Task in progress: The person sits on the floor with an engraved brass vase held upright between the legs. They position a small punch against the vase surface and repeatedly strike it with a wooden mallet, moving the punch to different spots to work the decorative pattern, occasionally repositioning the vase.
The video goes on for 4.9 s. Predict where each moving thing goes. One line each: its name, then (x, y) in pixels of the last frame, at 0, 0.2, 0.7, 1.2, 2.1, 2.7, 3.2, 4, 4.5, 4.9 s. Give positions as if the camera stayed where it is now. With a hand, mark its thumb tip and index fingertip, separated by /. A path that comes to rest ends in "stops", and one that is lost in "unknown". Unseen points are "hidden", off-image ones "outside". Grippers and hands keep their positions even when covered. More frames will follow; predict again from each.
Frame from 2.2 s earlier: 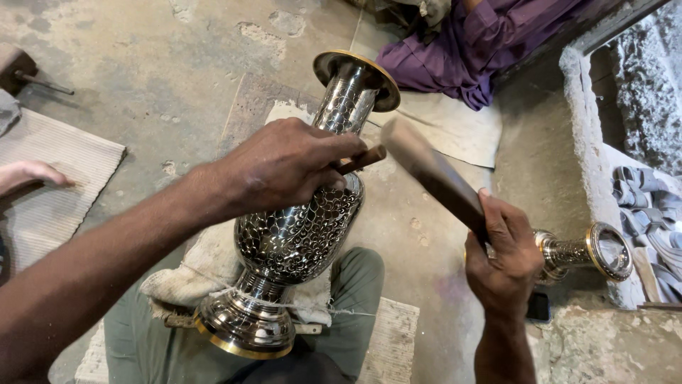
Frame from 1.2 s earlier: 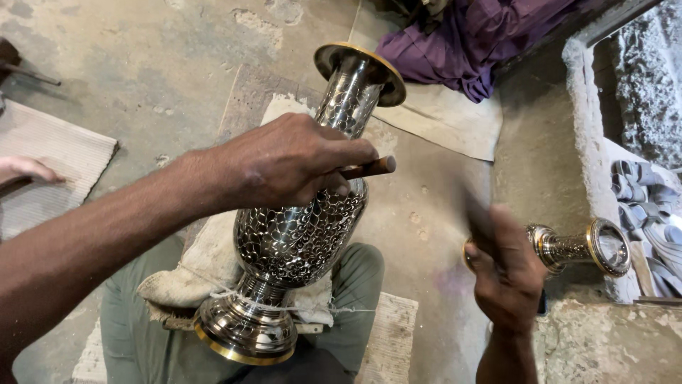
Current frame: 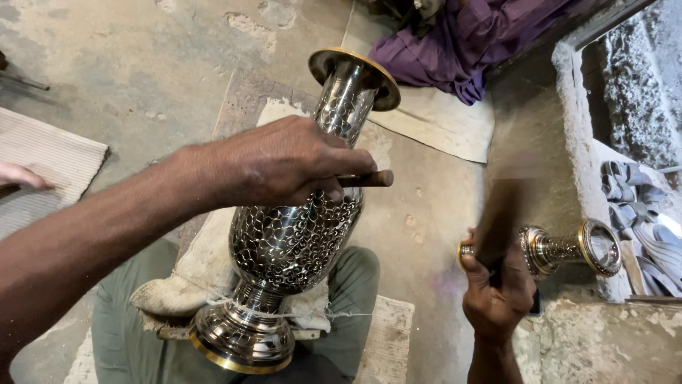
wooden mallet stick: (501, 219) (500, 218) (522, 199) (451, 208) (498, 272) (404, 321) (442, 370) (426, 355) (396, 358) (416, 379)
small metal punch: (361, 180) (363, 179) (369, 162) (360, 147) (307, 271) (340, 298) (341, 293) (341, 299) (341, 305) (333, 312)
left hand: (345, 186)/(373, 175) (347, 183)/(382, 173) (353, 184)/(374, 155) (341, 169)/(370, 148) (294, 276)/(318, 262) (311, 276)/(351, 284) (309, 266)/(351, 271) (310, 279)/(359, 277) (309, 288)/(354, 283) (301, 292)/(333, 289)
right hand: (471, 252)/(501, 226) (469, 254)/(502, 227) (472, 249)/(499, 218) (462, 257)/(491, 226) (425, 311)/(447, 298) (380, 334)/(396, 337) (378, 334)/(388, 334) (379, 335)/(391, 334) (371, 337)/(385, 338) (374, 336)/(390, 333)

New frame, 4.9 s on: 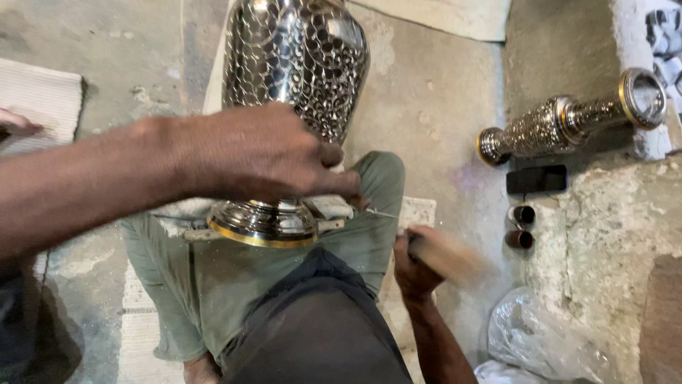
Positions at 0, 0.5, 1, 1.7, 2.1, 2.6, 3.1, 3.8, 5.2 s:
wooden mallet stick: (445, 257) (500, 134) (386, 127) (461, 165) (405, 158) (396, 136) (402, 125) (606, 169) (426, 153)
small metal punch: (355, 198) (250, 105) (285, 140) (302, 142) (302, 147) (303, 153) (305, 159) (322, 148) hidden
left hand: (319, 183)/(352, 177) (275, 122)/(268, 97) (281, 153)/(283, 117) (279, 157)/(293, 123) (279, 161)/(302, 132) (268, 159)/(301, 130) (302, 150)/(322, 115) (292, 150)/(316, 122) (312, 148)/(345, 130)
right hand: (399, 228)/(415, 221) (419, 215)/(436, 192) (435, 176)/(454, 143) (457, 142)/(456, 104) (447, 138)/(453, 103) (454, 151)/(451, 108) (452, 145)/(465, 115) (452, 152)/(471, 148) (457, 146)/(465, 147)

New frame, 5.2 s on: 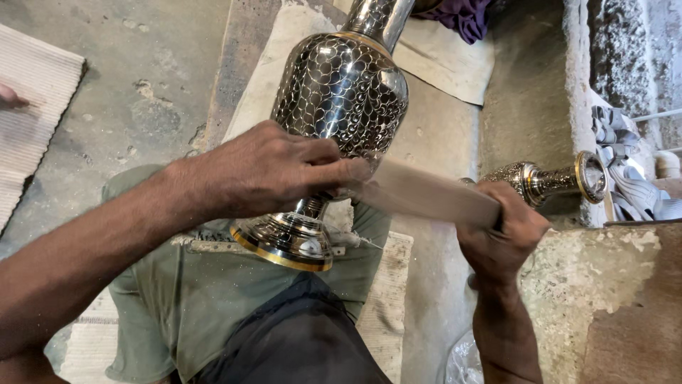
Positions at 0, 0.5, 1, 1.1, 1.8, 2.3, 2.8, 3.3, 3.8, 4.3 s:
wooden mallet stick: (428, 195) (436, 194) (469, 204) (530, 200) (438, 202) (595, 194) (531, 212) (457, 185) (550, 188) (459, 190)
small metal punch: hidden hidden (357, 177) (357, 181) (360, 166) (361, 155) (366, 164) (366, 165) (372, 170) (370, 172)
left hand: (335, 176)/(370, 165) (335, 180)/(370, 172) (318, 162)/(366, 155) (318, 168)/(366, 161) (338, 182)/(358, 158) (331, 172)/(366, 138) (330, 177)/(371, 149) (341, 177)/(372, 154) (342, 181)/(380, 161) (336, 176)/(383, 152)
right hand: (456, 194)/(464, 196) (458, 199)/(470, 201) (478, 219)/(491, 214) (472, 217)/(490, 209) (493, 213)/(507, 196) (476, 222)/(491, 209) (486, 205)/(504, 195) (493, 206)/(501, 204) (488, 204)/(503, 199) (493, 200)/(507, 196)

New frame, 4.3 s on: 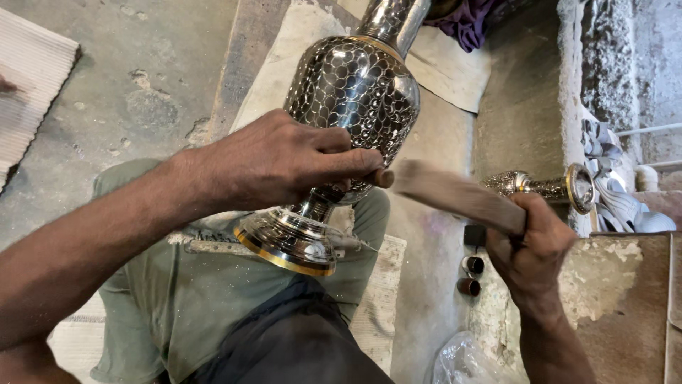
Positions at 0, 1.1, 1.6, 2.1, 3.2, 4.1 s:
wooden mallet stick: (458, 197) (554, 173) (503, 164) (538, 153) (441, 167) (466, 197)
small metal punch: (376, 177) (377, 142) (378, 139) (378, 143) (345, 151) (378, 178)
left hand: (340, 179)/(391, 159) (344, 164)/(383, 128) (357, 163)/(385, 134) (334, 162)/(385, 139) (322, 143)/(361, 133) (356, 194)/(386, 170)
right hand: (491, 209)/(505, 205) (491, 192)/(516, 183) (493, 189)/(505, 181) (487, 189)/(500, 173) (486, 191)/(500, 168) (479, 212)/(496, 202)

